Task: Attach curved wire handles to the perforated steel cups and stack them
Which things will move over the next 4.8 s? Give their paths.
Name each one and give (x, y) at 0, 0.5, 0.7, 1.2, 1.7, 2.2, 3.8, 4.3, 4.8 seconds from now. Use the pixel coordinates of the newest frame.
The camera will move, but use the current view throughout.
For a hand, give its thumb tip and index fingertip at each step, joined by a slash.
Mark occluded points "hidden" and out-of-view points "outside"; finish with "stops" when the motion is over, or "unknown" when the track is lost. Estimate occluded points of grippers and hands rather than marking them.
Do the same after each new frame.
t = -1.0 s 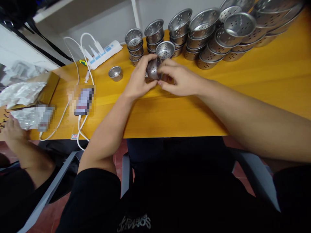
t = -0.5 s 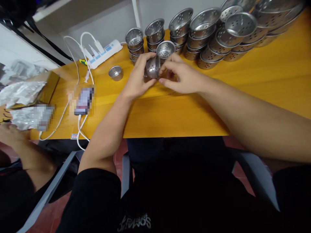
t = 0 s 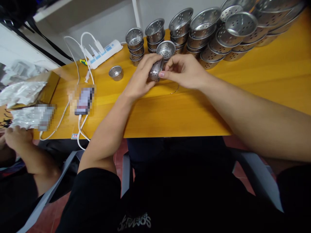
perforated steel cup: (155, 70) (148, 65) (118, 57) (114, 68) stops
perforated steel cup: (147, 73) (147, 73) (147, 73) (147, 73) (147, 73) (153, 70) (127, 54) (108, 63) (110, 64)
left hand: (159, 84)/(164, 60) (155, 78)/(150, 53) (126, 57)/(108, 45) (122, 64)/(110, 66) (133, 65)/(123, 51) (158, 83)/(152, 63) (151, 70)/(144, 45) (122, 62)/(116, 61) (116, 68)/(117, 59)
right hand: (155, 75)/(165, 75) (159, 82)/(166, 78) (160, 87)/(166, 82) (163, 89)/(169, 84) (165, 85)/(168, 82) (159, 80)/(155, 76) (162, 84)/(168, 80) (165, 91)/(171, 86) (162, 73)/(160, 55)

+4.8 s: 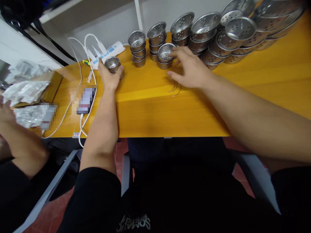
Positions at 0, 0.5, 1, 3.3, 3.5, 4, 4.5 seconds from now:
perforated steel cup: (166, 53) (170, 58) (156, 69) (108, 59) (109, 59) (106, 61) (105, 60)
left hand: (118, 69)/(119, 60) (145, 70)/(139, 49) (161, 83)/(158, 58) (129, 79)/(127, 67) (122, 68)/(121, 60) (111, 61)/(115, 64) (137, 69)/(127, 44)
right hand: (163, 74)/(161, 57) (166, 64)/(164, 67) (151, 83)/(149, 78) (163, 92)/(166, 88) (162, 91)/(165, 88) (164, 81)/(166, 79) (167, 73)/(170, 72)

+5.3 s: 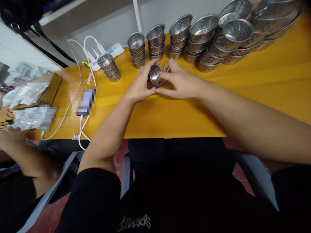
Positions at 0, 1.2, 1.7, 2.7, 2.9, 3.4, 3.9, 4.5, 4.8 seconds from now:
perforated steel cup: (155, 74) (133, 55) (101, 55) stops
perforated steel cup: (238, 31) (238, 31) (238, 31) (233, 30) (235, 28) (239, 23) (244, 18) (178, 52) (163, 70)
perforated steel cup: (226, 43) (226, 43) (226, 43) (221, 41) (221, 40) (218, 43) (216, 39) (167, 58) (154, 75)
left hand: (160, 89)/(157, 60) (137, 67)/(124, 44) (105, 65)/(92, 51) (113, 62)/(92, 42) (127, 61)/(113, 42) (129, 63)/(128, 45) (131, 65)/(122, 47) (150, 78)/(149, 54) (160, 88)/(161, 61)
right hand: (154, 92)/(154, 84) (159, 92)/(164, 87) (162, 92)/(165, 88) (202, 31)/(215, 7) (196, 48)/(220, 21) (207, 52)/(211, 38) (212, 44)/(206, 35) (158, 76)/(153, 73) (156, 79)/(149, 68)

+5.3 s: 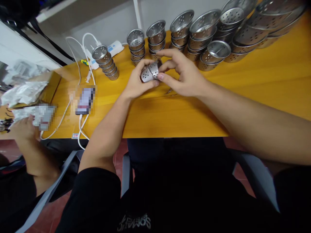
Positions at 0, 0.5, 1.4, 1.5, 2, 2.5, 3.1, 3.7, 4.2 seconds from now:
perforated steel cup: (155, 70) (153, 70) (154, 78) (153, 78) (149, 72) (157, 66) (159, 73) hidden hidden
perforated steel cup: (147, 74) (143, 74) (144, 78) (144, 79) (140, 75) (144, 74) (147, 67) (151, 72) (152, 74)
left hand: (159, 86)/(155, 65) (151, 79)/(151, 69) (156, 92)/(153, 72) (156, 92)/(154, 73) (151, 86)/(148, 66) (151, 89)/(145, 59) (151, 83)/(145, 58) (154, 91)/(154, 61) (155, 93)/(155, 63)
right hand: (154, 80)/(150, 58) (155, 90)/(156, 85) (157, 89)/(161, 85) (157, 91)/(162, 85) (163, 93)/(166, 89) (159, 72)/(159, 73) (154, 80)/(151, 73) (157, 78)/(151, 77) (155, 81)/(149, 75)

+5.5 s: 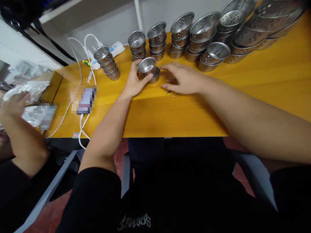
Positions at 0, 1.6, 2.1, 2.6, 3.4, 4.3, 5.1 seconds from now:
perforated steel cup: (155, 75) (143, 77) stops
perforated steel cup: (147, 66) (141, 70) (138, 69) stops
perforated steel cup: (217, 52) (214, 51) (209, 54) (192, 45) (156, 74) (151, 72) (169, 55)
perforated steel cup: (207, 65) (205, 65) (201, 67) (179, 56) (145, 79) (142, 78) (140, 83)
left hand: (150, 79)/(143, 60) (145, 74)/(136, 63) (149, 75)/(134, 55) (152, 67)/(140, 37) (159, 86)/(158, 68) (155, 78)/(152, 73) unknown
right hand: (161, 87)/(157, 70) (199, 66)/(209, 60) (198, 71)/(204, 65) (174, 71)/(185, 67) (161, 84)/(159, 83) (165, 79)/(167, 76) (165, 68)/(170, 69)

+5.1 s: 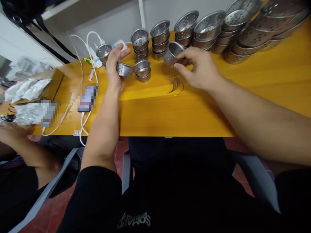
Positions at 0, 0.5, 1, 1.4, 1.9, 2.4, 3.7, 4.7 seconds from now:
perforated steel cup: (143, 77) (155, 81) (162, 87) (160, 82) (160, 75) hidden hidden hidden
perforated steel cup: (142, 69) (154, 72) (161, 82) (160, 75) (160, 68) hidden hidden (157, 66)
perforated steel cup: (173, 54) (170, 58) (163, 71) (162, 65) (162, 58) (157, 57) stops
perforated steel cup: (143, 81) (141, 84) (148, 87) (147, 84) (149, 86) (148, 70) (157, 76) (155, 77)
right hand: (168, 67)/(173, 68) (166, 70)/(170, 70) (161, 84)/(163, 81) (159, 78)/(157, 75) (161, 76)/(160, 55) (161, 77)/(161, 58) (162, 75)/(158, 66) (156, 91)/(160, 87)

